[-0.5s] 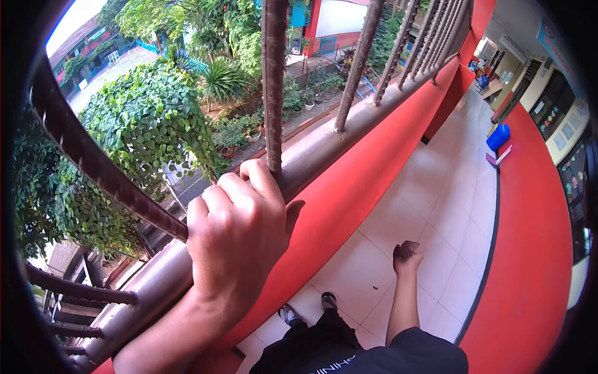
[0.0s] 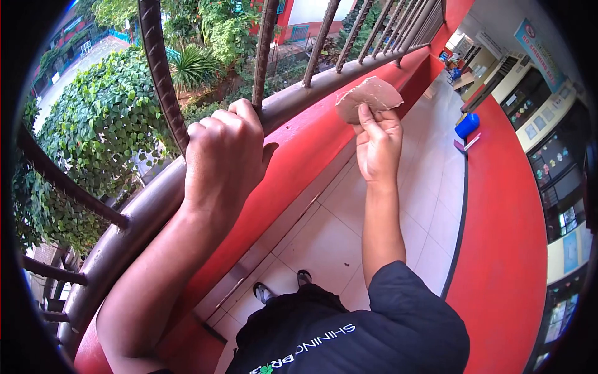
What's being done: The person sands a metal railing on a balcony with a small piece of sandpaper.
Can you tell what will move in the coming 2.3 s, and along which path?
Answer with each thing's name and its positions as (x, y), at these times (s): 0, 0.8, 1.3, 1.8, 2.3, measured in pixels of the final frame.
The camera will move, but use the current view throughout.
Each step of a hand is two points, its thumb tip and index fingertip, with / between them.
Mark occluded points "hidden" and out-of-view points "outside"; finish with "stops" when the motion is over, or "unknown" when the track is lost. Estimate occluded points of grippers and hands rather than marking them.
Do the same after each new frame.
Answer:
small brown piece of sandpaper: (368, 97) (326, 96) (319, 88) (320, 86) (320, 83)
right hand: (363, 107)/(364, 91) (332, 105)/(322, 81) (318, 93)/(319, 87) (326, 90)/(315, 81) (326, 87)/(319, 81)

